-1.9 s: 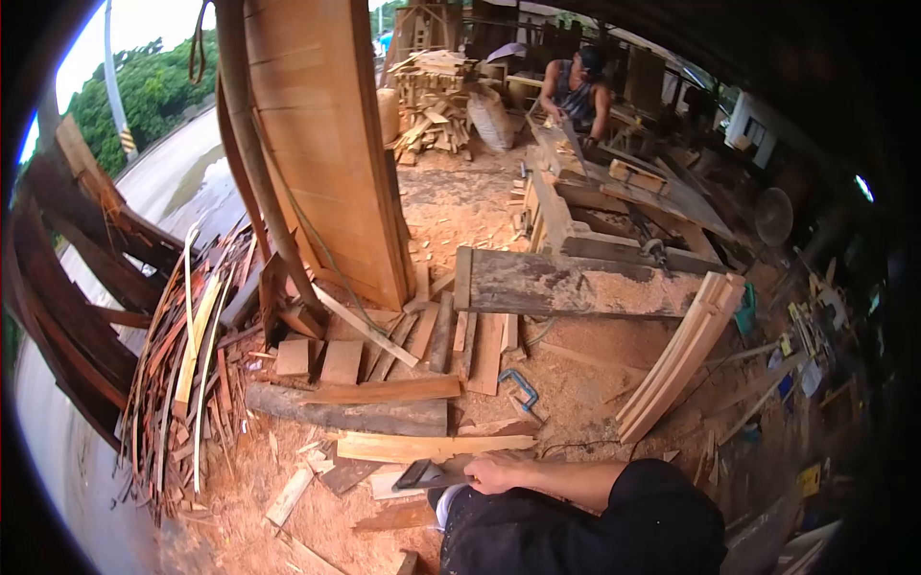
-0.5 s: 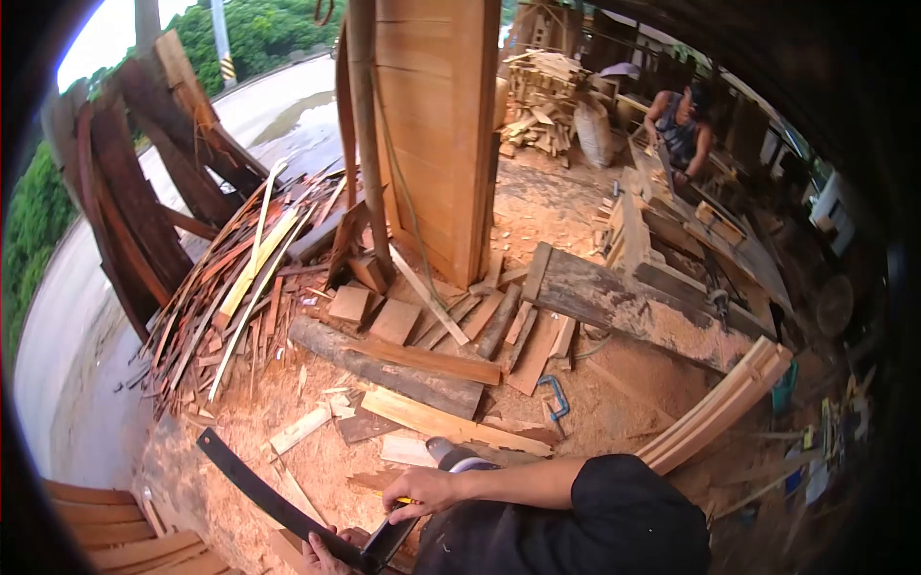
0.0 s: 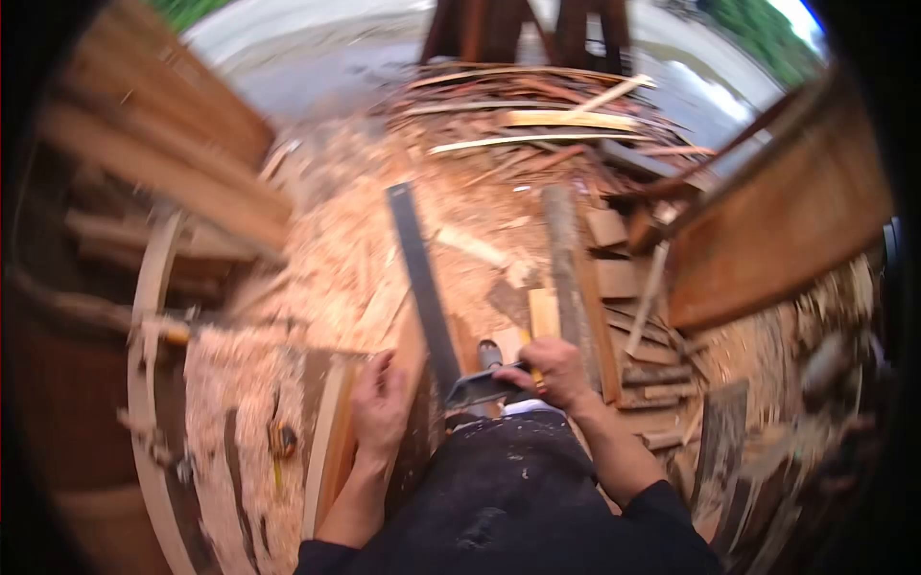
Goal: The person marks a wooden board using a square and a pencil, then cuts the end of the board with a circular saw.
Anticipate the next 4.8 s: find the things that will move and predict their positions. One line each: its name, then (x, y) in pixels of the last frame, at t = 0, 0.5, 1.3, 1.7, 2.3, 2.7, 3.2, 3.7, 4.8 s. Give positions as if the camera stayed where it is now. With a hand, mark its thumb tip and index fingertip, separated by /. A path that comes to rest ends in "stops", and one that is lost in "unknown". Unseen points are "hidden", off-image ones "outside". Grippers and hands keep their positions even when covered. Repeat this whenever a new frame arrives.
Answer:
metal try square with black handle: (429, 309) (389, 310) (393, 305) (393, 302) (392, 303) (385, 297) (386, 302) (470, 262) (375, 315)
yellow pencil: (537, 377) (486, 326) (486, 314) (452, 312) (434, 345) (425, 329) (454, 320) (528, 299) (483, 332)
long reddish wooden board: (396, 410) (345, 492) (353, 434) (356, 430) (358, 425) (357, 426) (360, 438) (362, 452) (369, 445)
left hand: (401, 370)/(393, 354) (440, 391)/(406, 353) (436, 385)/(415, 352) (436, 386)/(415, 354) (432, 383)/(416, 352) (433, 383)/(415, 350) (436, 389)/(412, 350) (414, 373)/(387, 348) (442, 379)/(415, 340)
right hand: (499, 378)/(524, 367) (461, 346)/(478, 331) (467, 344)/(474, 320) (447, 329)/(435, 306) (436, 355)/(417, 330) (428, 343)/(410, 317) (448, 335)/(440, 320) (494, 303)/(498, 306) (450, 335)/(453, 351)

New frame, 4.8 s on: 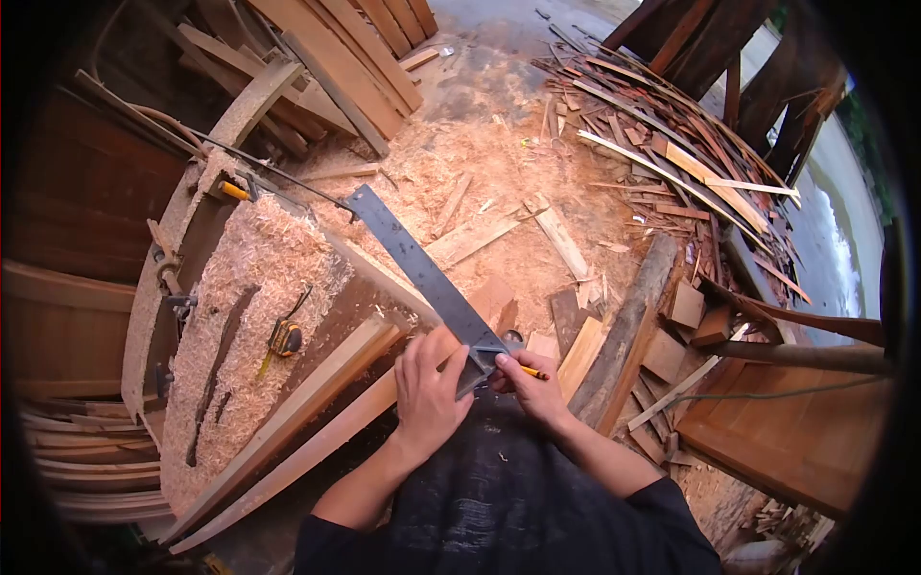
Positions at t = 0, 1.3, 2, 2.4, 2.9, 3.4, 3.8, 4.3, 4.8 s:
metal try square with black handle: (439, 290) (433, 281) (443, 291) (441, 291) (440, 289) (439, 289) (439, 289) (429, 300) (365, 272)
yellow pencil: (531, 371) (521, 253) (479, 232) (458, 249) (457, 259) (452, 256) (455, 257) hidden hidden
long reddish wooden board: (360, 414) (340, 379) (332, 361) (334, 361) (335, 363) (334, 360) (331, 361) (309, 414) (306, 447)
left hand: (465, 391)/(464, 344) (449, 376)/(459, 317) (422, 351)/(445, 307) (422, 353)/(445, 307) (422, 355)/(445, 306) (423, 351)/(444, 307) (424, 353)/(446, 307) (422, 340)/(424, 308) (395, 337)/(364, 296)
right hand: (500, 355)/(493, 369) (502, 259)/(490, 245) (468, 247)/(474, 257) (449, 266)/(458, 272) (450, 275)/(459, 280) (448, 274)/(454, 276) (448, 272)/(447, 272) (496, 267)/(491, 274) (507, 269)/(499, 266)

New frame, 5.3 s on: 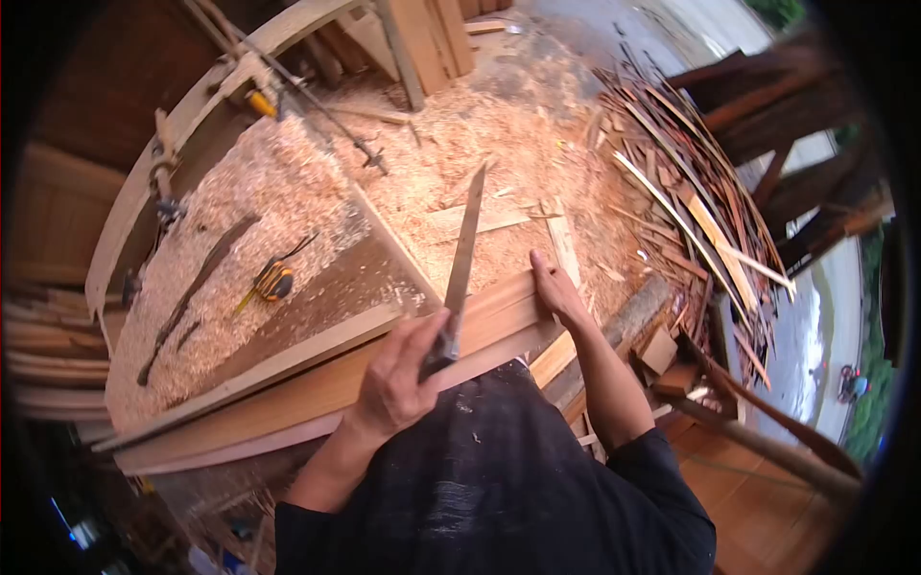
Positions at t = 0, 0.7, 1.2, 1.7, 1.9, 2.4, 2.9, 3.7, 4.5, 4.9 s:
metal try square with black handle: (462, 266) (481, 264) (475, 270) (470, 277) (470, 274) (469, 268) (469, 271) (472, 275) (488, 276) (526, 293)
yellow pencil: hidden (589, 305) (549, 300) (539, 299) (538, 299) (532, 306) (535, 310) (544, 329) (591, 333) (605, 334)
long reddish wooden board: (338, 391) (374, 367) (395, 362) (407, 361) (408, 358) (413, 350) (414, 351) (405, 358) (376, 371) (363, 376)
left hand: (440, 365)/(443, 310) (499, 365)/(510, 316) (497, 362)/(507, 314) (494, 370)/(505, 318) (497, 364)/(505, 316) (494, 335)/(504, 314) (499, 340)/(502, 319) (501, 359)/(504, 318) (497, 371)/(507, 331) (549, 375)/(549, 340)
right hand: (532, 253)/(537, 279) (573, 286)/(569, 273) (533, 296)/(530, 275) (530, 303)/(523, 281) (529, 306)/(523, 282) (525, 312)/(517, 288) (525, 315)/(518, 291) (538, 332)/(528, 306) (557, 339)/(548, 343) (584, 331)/(575, 337)

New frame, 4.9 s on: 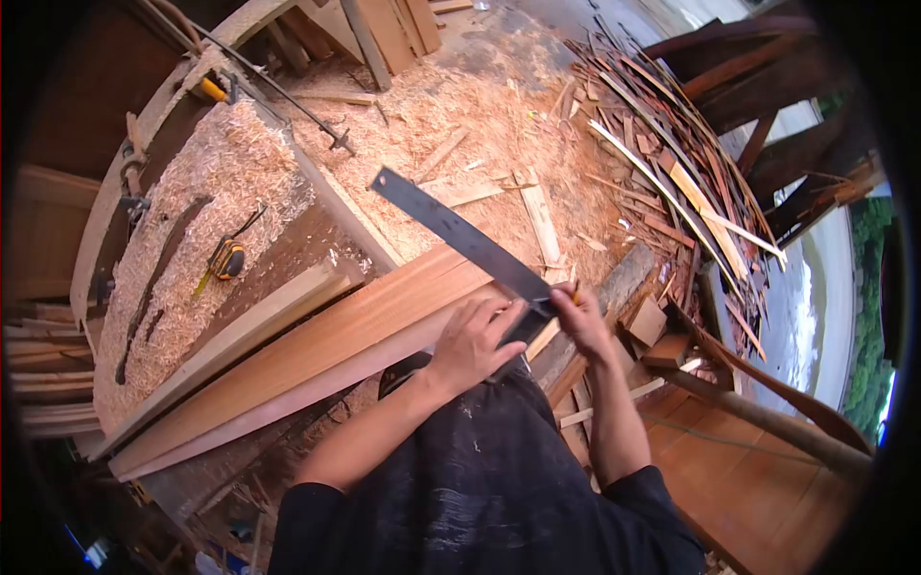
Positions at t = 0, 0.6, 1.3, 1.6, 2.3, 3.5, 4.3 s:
metal try square with black handle: (482, 252) (475, 272) (470, 274) (469, 274) (468, 271) (466, 275) (463, 277)
yellow pencil: (577, 295) (534, 247) (522, 263) stops
left hand: (512, 341)/(509, 301) (432, 317)/(424, 291) (425, 316)/(414, 295) (424, 315)/(414, 294) (424, 316)/(414, 295) (419, 318)/(410, 297) (405, 329)/(414, 303)
right hand: (552, 292)/(544, 299) (526, 254)/(521, 235) (515, 273)/(499, 242) stops

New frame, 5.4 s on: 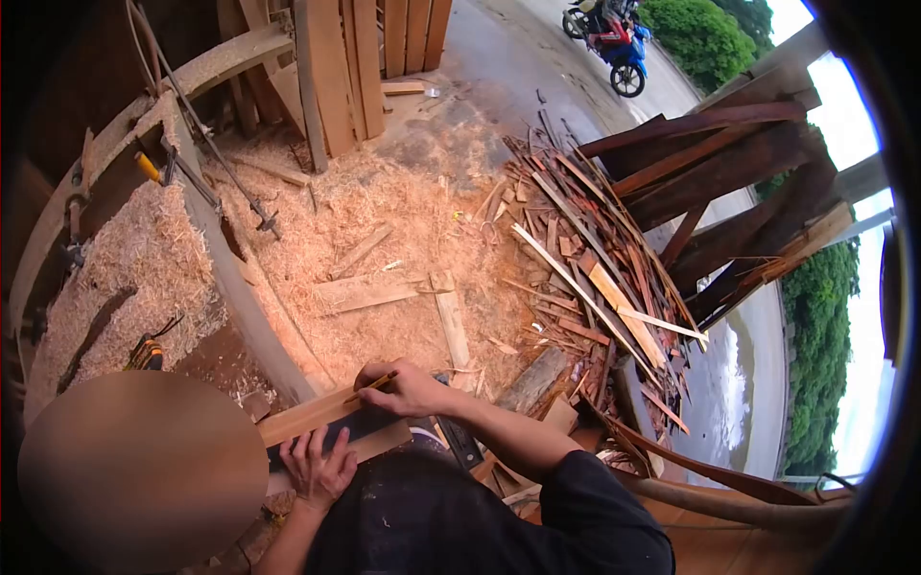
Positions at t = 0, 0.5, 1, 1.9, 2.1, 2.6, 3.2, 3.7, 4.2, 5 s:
metal try square with black handle: (371, 420) (366, 420) (365, 421) (369, 421) (371, 421) (362, 426) (367, 423) (392, 434) (404, 447) (253, 416)
yellow pencil: (374, 385) (372, 393) (376, 392) (408, 371) (408, 369) (377, 394) (434, 361) (481, 405) (478, 404) (473, 403)
left hand: (349, 453)/(344, 433) (336, 449)/(342, 432) (334, 444)/(341, 430) (334, 443)/(342, 429) (335, 444)/(342, 429) (335, 444)/(342, 429) (335, 443)/(342, 428) (355, 468)/(350, 447) (355, 494)/(340, 471) (277, 500)/(250, 488)
right hand: (362, 396)/(357, 392) (364, 402)/(357, 398) (371, 403)/(362, 398) (403, 381)/(396, 377) (405, 379)/(398, 377) (376, 403)/(363, 396) (421, 367)/(409, 362) (453, 403)/(449, 412) (487, 399)/(470, 406) (454, 401)/(447, 396)

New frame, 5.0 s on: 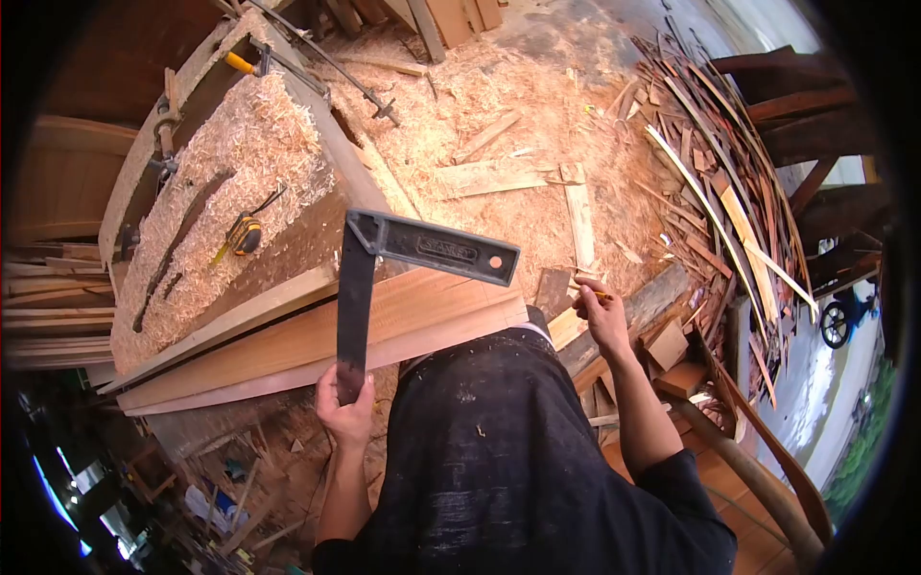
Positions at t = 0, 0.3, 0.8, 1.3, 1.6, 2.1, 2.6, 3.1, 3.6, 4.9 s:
metal try square with black handle: (355, 287) (287, 256) (258, 187) (251, 195) (260, 190) (256, 197) (249, 207) stops
yellow pencil: (600, 295) (577, 298) (588, 301) (600, 307) (589, 295) (570, 282) hidden hidden hidden (534, 282)
long reddish wooden board: (317, 345) (317, 345) (317, 345) (317, 345) (317, 345) (317, 345) (314, 342) (314, 343) (305, 349) (327, 385)
left hand: (365, 378)/(338, 363) (323, 355)/(295, 340) (234, 260)/(222, 245) (234, 260)/(224, 242) (237, 259)/(225, 247) (227, 261)/(207, 248) (416, 330)/(401, 301) (430, 353)/(404, 313) (431, 358)/(399, 321) (378, 401)/(379, 378)
right hand: (581, 288)/(573, 283) (562, 294)/(553, 291) (576, 296)/(568, 296) (587, 298)/(580, 298) (572, 288)/(565, 288) (550, 275)/(544, 277) (521, 251)/(508, 257) (520, 248)/(507, 256) (496, 236)/(495, 257) (566, 294)/(526, 287)

